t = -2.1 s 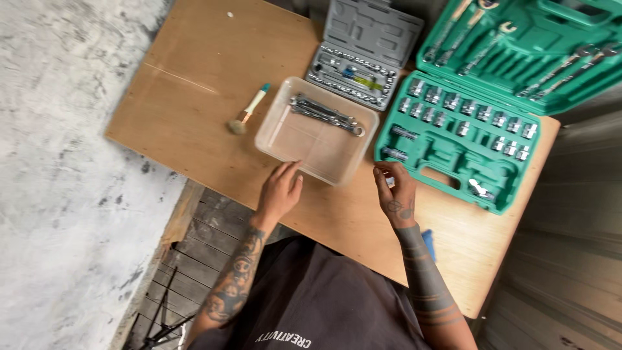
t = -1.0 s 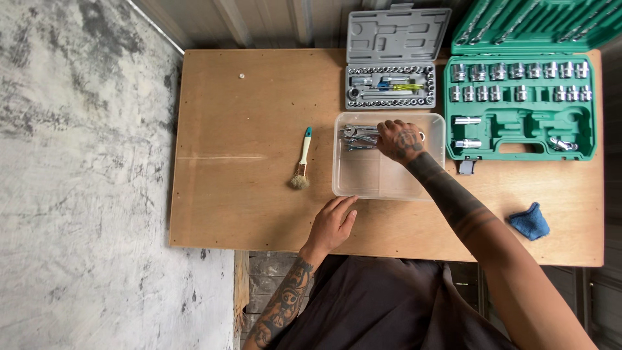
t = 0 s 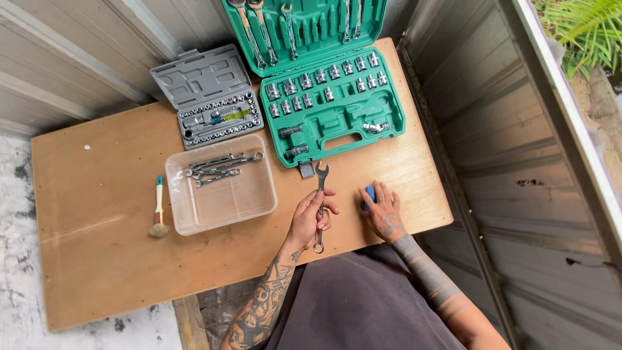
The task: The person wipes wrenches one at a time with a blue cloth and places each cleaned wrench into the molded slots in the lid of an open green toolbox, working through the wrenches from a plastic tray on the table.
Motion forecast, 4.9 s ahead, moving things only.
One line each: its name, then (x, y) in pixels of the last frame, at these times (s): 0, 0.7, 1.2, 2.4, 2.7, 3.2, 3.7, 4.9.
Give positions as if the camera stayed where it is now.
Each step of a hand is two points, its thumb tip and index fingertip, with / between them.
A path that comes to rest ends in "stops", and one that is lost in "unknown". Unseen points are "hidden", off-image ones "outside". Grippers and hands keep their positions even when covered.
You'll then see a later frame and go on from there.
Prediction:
large chrome combination wrench: (320, 208) (366, 200) (375, 217) (398, 189) (385, 195) (363, 187) (333, 185) (261, 163)
blue cloth: (367, 197) (379, 146) (401, 181) (432, 155) (420, 156) (394, 159) hidden (293, 217)
left hand: (319, 191)/(334, 192) (365, 197)/(375, 185) (372, 199)/(387, 193) (401, 188)/(410, 176) (392, 175)/(397, 182) (366, 176)/(371, 159) (339, 187)/(337, 176) (257, 187)/(271, 168)
right hand: (360, 206)/(354, 180) (371, 142)/(364, 128) (391, 173)/(392, 155) (406, 146)/(408, 146) (403, 157)/(400, 148) (394, 165)/(383, 139) (329, 158)/(339, 151) (297, 199)/(297, 194)

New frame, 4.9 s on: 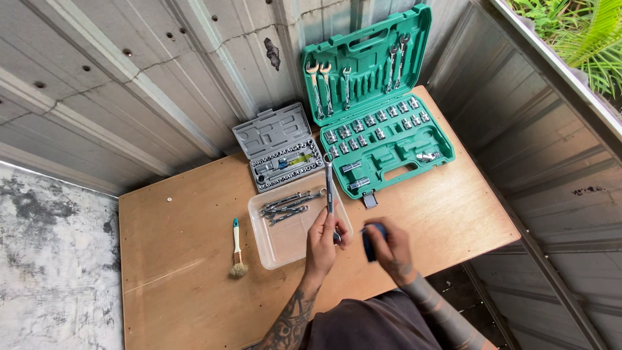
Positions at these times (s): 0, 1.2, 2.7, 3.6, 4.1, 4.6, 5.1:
large chrome combination wrench: (330, 196) (423, 186) (446, 186) (445, 191) (462, 201) (436, 204) (417, 201)
blue cloth: (372, 240) hidden (455, 171) (458, 174) (447, 178) (438, 182) (429, 185)
left hand: (330, 218)/(338, 202) (397, 205)/(401, 215) (431, 211)/(436, 212) (432, 216)/(435, 220) (459, 223)/(459, 230) (437, 213)/(432, 217) (413, 223)/(411, 228)
right hand: (370, 225)/(367, 221) (401, 189)/(405, 191) (451, 151)/(458, 152) (449, 149)/(458, 155) (454, 167)/(467, 166) (431, 183)/(435, 182) (413, 177)/(418, 183)

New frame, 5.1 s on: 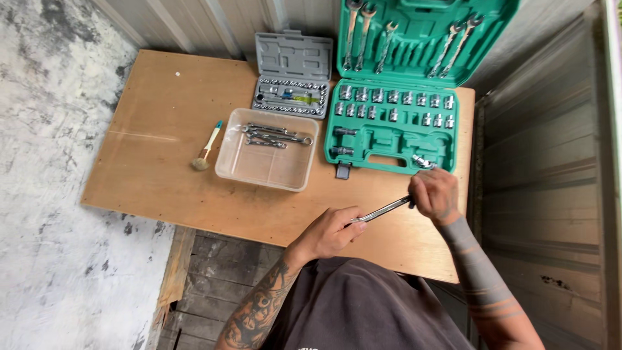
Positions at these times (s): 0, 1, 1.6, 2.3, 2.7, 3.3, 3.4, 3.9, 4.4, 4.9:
large chrome combination wrench: (387, 208) (314, 189) (314, 194) (318, 198) (313, 202) (311, 192) (303, 192) (298, 185) (331, 164) (299, 185)
blue cloth: (412, 201) (308, 202) (360, 180) hidden hidden hidden (319, 186) (327, 179) (335, 171) hidden
left hand: (364, 224)/(362, 228) (298, 188)/(298, 203) (296, 212)/(292, 225) (294, 224)/(290, 232) (295, 215)/(294, 225) (288, 211)/(282, 222) (286, 207)/(281, 218) (288, 196)/(283, 209) (304, 189)/(311, 188) (283, 197)/(278, 213)
right hand: (401, 185)/(404, 193) (309, 181)/(315, 189) (403, 142)/(361, 167) (293, 205)/(300, 195) (309, 196)/(316, 193) (301, 189)/(307, 186) (314, 176)/(319, 174) (309, 166)/(314, 166) (358, 134)/(333, 166) (294, 173)/(313, 168)

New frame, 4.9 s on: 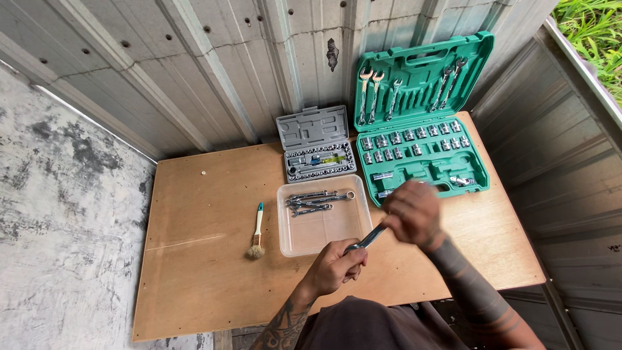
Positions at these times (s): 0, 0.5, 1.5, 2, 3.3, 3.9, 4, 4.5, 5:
large chrome combination wrench: (376, 231) (379, 232) (383, 211) (380, 223) (375, 240) (379, 245) (374, 245) (372, 249) (380, 250)
blue cloth: hidden hidden (392, 210) (417, 195) hidden (369, 272) (369, 269) (371, 255) (421, 230)
left hand: (364, 248)/(360, 265) (364, 253)/(362, 269) (352, 236)/(347, 222) (362, 245)/(365, 256) (360, 261)/(363, 274) (362, 268)/(367, 277) (361, 264)/(366, 277) (352, 264)/(360, 274) (362, 270)/(363, 279)
right hand: (377, 220)/(383, 212) (378, 221)/(383, 220) (401, 175)/(386, 204) (440, 159)/(414, 178) (363, 251)/(367, 236) (368, 254)/(372, 242) (365, 253)/(368, 240) (373, 232)/(369, 247) (451, 184)/(423, 206)

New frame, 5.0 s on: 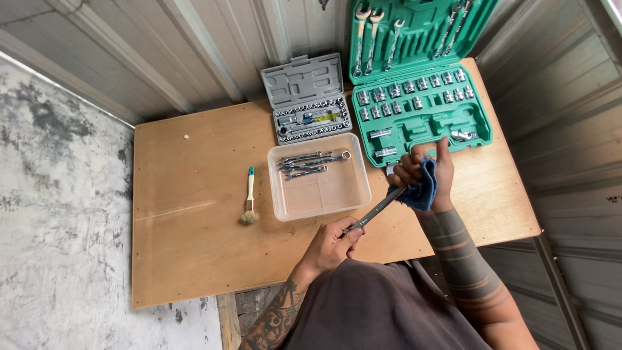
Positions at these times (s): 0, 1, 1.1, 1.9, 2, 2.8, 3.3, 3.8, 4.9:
large chrome combination wrench: (377, 209) (383, 211) (391, 207) (457, 175) (469, 168) (448, 183) (440, 188) (466, 161) (440, 190)
blue cloth: (421, 187) hidden hidden (497, 143) (511, 131) (465, 168) (448, 191) (495, 148) (467, 174)
left hand: (359, 230)/(360, 239) (366, 227)/(368, 238) (375, 224)/(376, 235) (443, 196)/(440, 212) (456, 194)/(448, 210) (438, 200)/(438, 216) (431, 193)/(434, 209) (457, 190)/(454, 203) (430, 209)/(418, 215)
right hand: (455, 136)/(424, 161) (378, 201)/(384, 193) (370, 218)/(376, 211) (538, 108)/(498, 120) (564, 97)/(515, 110) (453, 153)/(457, 152) (441, 173)/(442, 175) (495, 107)/(487, 136) (456, 149)/(454, 166)

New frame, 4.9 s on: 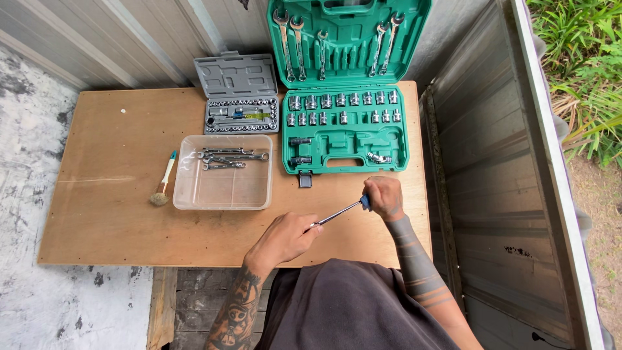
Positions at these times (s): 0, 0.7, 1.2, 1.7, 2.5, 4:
large chrome combination wrench: (339, 212) (316, 208) (319, 178) (316, 169) (328, 106) (315, 63)
blue cloth: (365, 201) (346, 218) stops
left hand: (320, 228)/(312, 232) (292, 211)/(283, 223) (302, 165)/(305, 146) (310, 165)/(308, 132) (307, 119)/(287, 92) (321, 78)/(268, 59)
right hand: (364, 174)/(364, 190) (363, 193)/(343, 184) (349, 212)/(335, 207) (339, 205)/(327, 197) (330, 145)/(330, 137) (317, 92)/(333, 100)

